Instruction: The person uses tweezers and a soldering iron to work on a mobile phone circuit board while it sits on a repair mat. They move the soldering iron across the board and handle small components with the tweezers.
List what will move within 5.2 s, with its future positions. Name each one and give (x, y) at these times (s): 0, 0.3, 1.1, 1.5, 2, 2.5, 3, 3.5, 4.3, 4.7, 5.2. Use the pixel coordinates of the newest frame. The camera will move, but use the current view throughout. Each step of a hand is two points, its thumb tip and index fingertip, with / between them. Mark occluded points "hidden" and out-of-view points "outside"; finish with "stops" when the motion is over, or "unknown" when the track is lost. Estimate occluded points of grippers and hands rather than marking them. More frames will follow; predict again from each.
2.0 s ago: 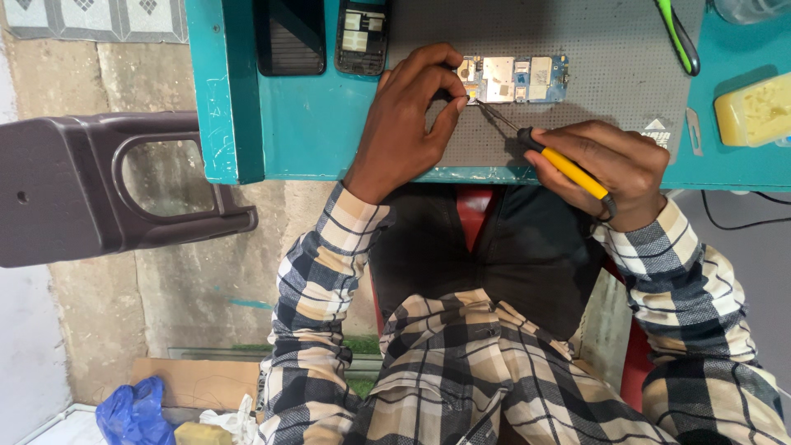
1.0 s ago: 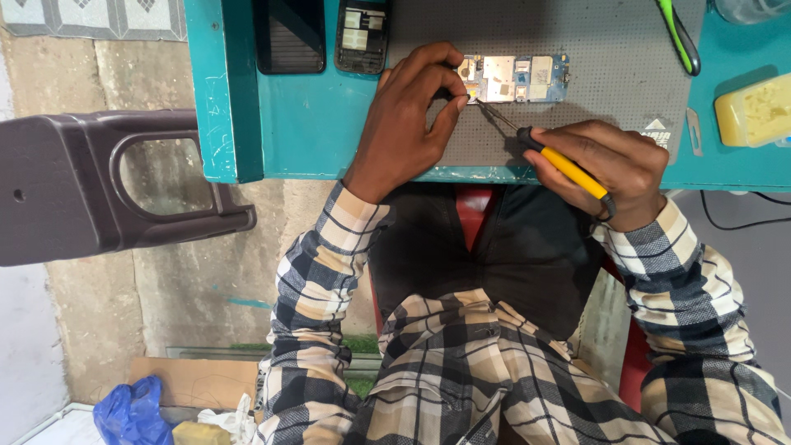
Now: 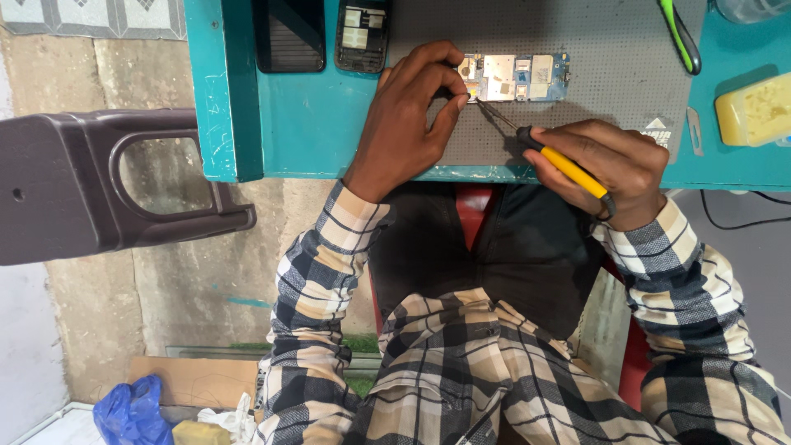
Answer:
yellow-handled soldering iron: (555, 157) (555, 157) (574, 146) (567, 182) (550, 179) (544, 174) stops
left hand: (463, 102)/(457, 93) (463, 102)/(457, 93) (461, 106)/(457, 97) (452, 116)/(448, 104) (452, 124)/(451, 111) stops
right hand: (531, 152)/(539, 128) (531, 152)/(538, 129) (545, 137)/(557, 117) (539, 166)/(547, 153) (529, 166)/(537, 152) (522, 163)/(529, 149) stops

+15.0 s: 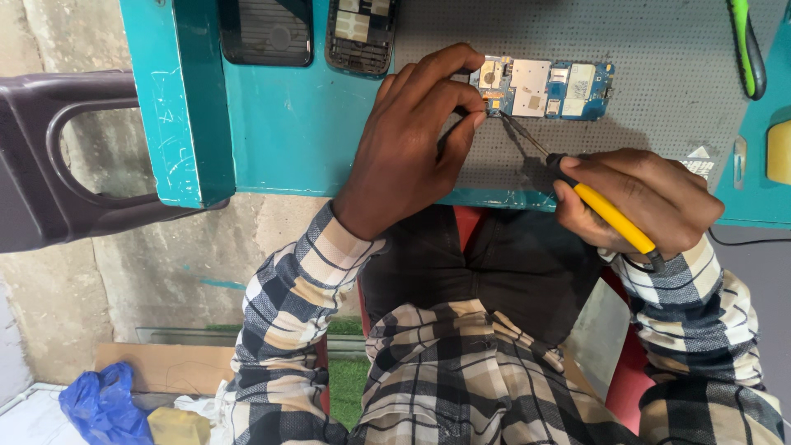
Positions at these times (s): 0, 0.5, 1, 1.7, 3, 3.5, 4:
left hand: (476, 121)/(474, 110) (476, 121)/(474, 110) (476, 121)/(474, 110) (476, 122)/(474, 110) (476, 121)/(474, 110) (477, 120)/(474, 112) (460, 132)/(457, 122)

